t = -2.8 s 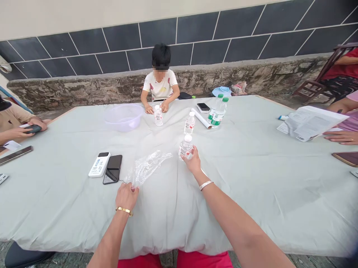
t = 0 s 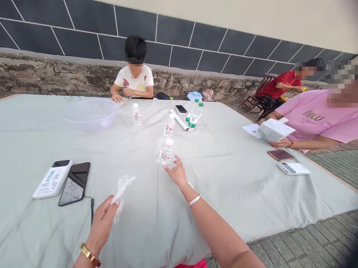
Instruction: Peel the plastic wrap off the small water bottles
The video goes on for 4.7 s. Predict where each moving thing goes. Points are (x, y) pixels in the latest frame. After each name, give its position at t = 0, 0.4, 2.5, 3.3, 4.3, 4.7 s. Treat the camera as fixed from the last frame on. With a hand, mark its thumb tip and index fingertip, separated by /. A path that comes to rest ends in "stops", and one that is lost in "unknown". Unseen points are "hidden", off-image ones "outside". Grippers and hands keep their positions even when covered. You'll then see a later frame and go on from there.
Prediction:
small water bottle with red and white label: (166, 152) (157, 134) (157, 123) stops
small water bottle with red and white label: (136, 115) (136, 115) (142, 176) (140, 198) (146, 198) (144, 197)
clear plastic wrap: hidden hidden (144, 179) (142, 190) (143, 191) (145, 195)
white utility knife: (183, 179) (183, 179) (183, 179) (175, 174) (179, 178) (177, 184)
left hand: (120, 199)/(116, 211) (124, 191)/(117, 206) (129, 207)/(130, 208) (137, 195)/(138, 194) (138, 192)/(134, 190) (136, 193)/(134, 191)
right hand: (166, 165)/(174, 156) (153, 143)/(161, 138) (139, 197)/(143, 187) (176, 177)/(176, 179) (177, 180)/(175, 176) (161, 194)/(161, 201)

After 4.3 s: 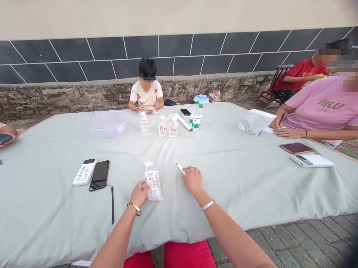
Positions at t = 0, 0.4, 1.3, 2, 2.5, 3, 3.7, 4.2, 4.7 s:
small water bottle with red and white label: (153, 182) (152, 181) (139, 181) (149, 181) (158, 179) (163, 165) (164, 171) (166, 167) (164, 160)
clear plastic wrap: (153, 183) (154, 186) (152, 184) (139, 186) (131, 181) (135, 180) (134, 180) (130, 174) (133, 183)
left hand: (148, 183)/(145, 183) (147, 184)/(145, 184) (139, 180)/(133, 180) (132, 180)/(133, 184) (115, 180)/(110, 176) (130, 196)/(127, 195) (117, 196)/(115, 200) (114, 192)/(111, 196) (142, 207)/(140, 206)
right hand: (182, 174)/(181, 170) (168, 184)/(168, 191) (174, 186)/(174, 186) (143, 182)/(152, 173) (156, 177)/(161, 168) (159, 171)/(165, 159) (162, 178)/(165, 164) (163, 175)/(165, 159) (160, 175)/(162, 166)

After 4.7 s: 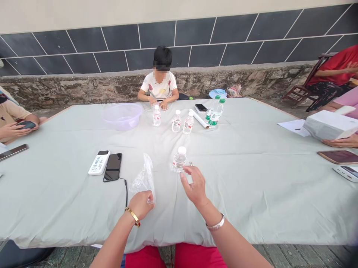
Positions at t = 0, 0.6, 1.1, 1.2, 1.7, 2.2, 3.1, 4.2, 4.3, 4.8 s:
small water bottle with red and white label: (180, 159) (180, 159) (180, 159) (180, 159) (177, 137) (180, 122) stops
small water bottle with red and white label: (157, 115) (157, 115) (157, 115) (157, 115) (157, 115) (157, 115) (159, 114) (173, 179) (170, 176) (168, 176)
clear plastic wrap: (144, 179) (154, 195) (156, 185) (147, 181) (149, 182) (140, 155) (128, 118) hidden hidden hidden
clear plastic wrap: hidden hidden hidden hidden hidden hidden (159, 115) (173, 179) (169, 175) (168, 175)
left hand: (154, 204)/(152, 204) (152, 182)/(150, 185) (155, 175)/(154, 177) (148, 171)/(147, 174) (149, 171)/(150, 174) (142, 148)/(140, 148) (151, 166)/(151, 154) (150, 179)/(150, 174) (153, 182)/(154, 178) (166, 181)/(161, 176)
right hand: (176, 175)/(177, 165) (157, 201)/(156, 203) (160, 188)/(156, 189) (177, 177)/(176, 174) (172, 145)/(177, 143) (177, 131)/(183, 128) (155, 123)/(162, 118) (168, 190)/(169, 184) (168, 182)/(170, 177) (193, 175)/(196, 169)

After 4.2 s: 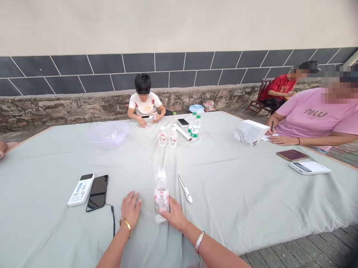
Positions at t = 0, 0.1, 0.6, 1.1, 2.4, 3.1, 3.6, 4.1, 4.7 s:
small water bottle with red and white label: (162, 196) (158, 193) (157, 193) (159, 193) (165, 197) (167, 189) (164, 198) (159, 197) (142, 200)
clear plastic wrap: (162, 196) (158, 193) (157, 193) (159, 193) (166, 198) (167, 190) (164, 200) (164, 202) (154, 203)
white utility knife: (185, 188) (185, 188) (182, 184) (162, 175) (192, 185) (193, 190) stops
left hand: (139, 200)/(139, 194) (142, 202)/(143, 198) (156, 200)/(150, 194) (154, 201)/(153, 191) (158, 203)/(158, 198) (162, 192)/(159, 185) (161, 192)/(159, 182) (162, 200)/(159, 188) (137, 195)/(131, 192)
right hand: (158, 208)/(159, 202) (157, 200)/(159, 195) (181, 188)/(184, 182) (161, 177)/(159, 174) (196, 189)/(193, 184) (172, 193)/(169, 184) (171, 193)/(166, 191) (178, 197)/(172, 194) (174, 194)/(165, 188)

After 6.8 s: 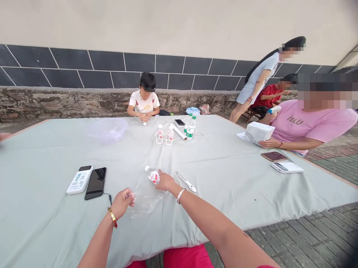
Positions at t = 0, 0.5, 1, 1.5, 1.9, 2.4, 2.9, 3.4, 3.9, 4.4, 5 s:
small water bottle with red and white label: hidden hidden hidden hidden hidden hidden (142, 128) (142, 128) (142, 128) (143, 127) (146, 150)
small water bottle with red and white label: (154, 177) (168, 167) (167, 164) (167, 164) (167, 164) (167, 164) (153, 143) (152, 131) stops
clear plastic wrap: (145, 198) (136, 192) (140, 187) (130, 199) (141, 187) (133, 180) (146, 182) (147, 181) (141, 173) (114, 125) (109, 129)
clear plastic wrap: hidden hidden hidden hidden hidden hidden hidden (142, 128) (142, 128) (143, 127) (145, 150)
left hand: (136, 194)/(132, 198) (115, 203)/(116, 205) (137, 217)/(135, 218) (114, 181)/(108, 183) (135, 181)/(134, 183) (133, 176)/(129, 179) (148, 184)/(148, 187) (150, 186)/(151, 189) (143, 178)/(143, 182) (114, 123)/(104, 128) (127, 160)/(127, 159)
right hand: (158, 188)/(157, 171) (162, 173)/(169, 164) (145, 212)/(142, 189) (139, 220)/(140, 223) (143, 188)/(140, 189) (170, 178)/(174, 171) (151, 151)/(155, 147) (151, 139)/(156, 136) (144, 142)/(145, 138) (141, 134)/(148, 132) (145, 160)/(147, 156)

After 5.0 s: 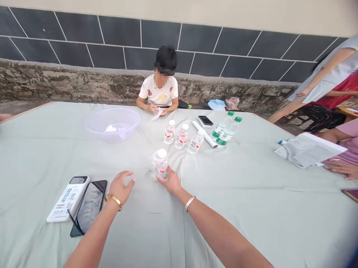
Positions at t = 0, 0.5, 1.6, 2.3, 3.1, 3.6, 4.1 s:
small water bottle with red and white label: (161, 165) (163, 228) (175, 224) (175, 223) (180, 223) (179, 230) (172, 216)
clear plastic wrap: (160, 165) (162, 226) (175, 224) (175, 223) (190, 231) (178, 225) (172, 211)
white utility knife: outside outside (190, 225) (224, 221) (226, 229) stops
left hand: (133, 177)/(133, 174) (155, 220)/(155, 221) (166, 220)/(165, 216) (167, 219)/(164, 215) (174, 218)/(163, 203) unknown
right hand: (158, 176)/(161, 169) (162, 233)/(166, 227) (188, 210)/(184, 202) (225, 221)/(219, 210) (204, 232)/(201, 231) (186, 234)/(173, 217) (167, 220)/(159, 198)

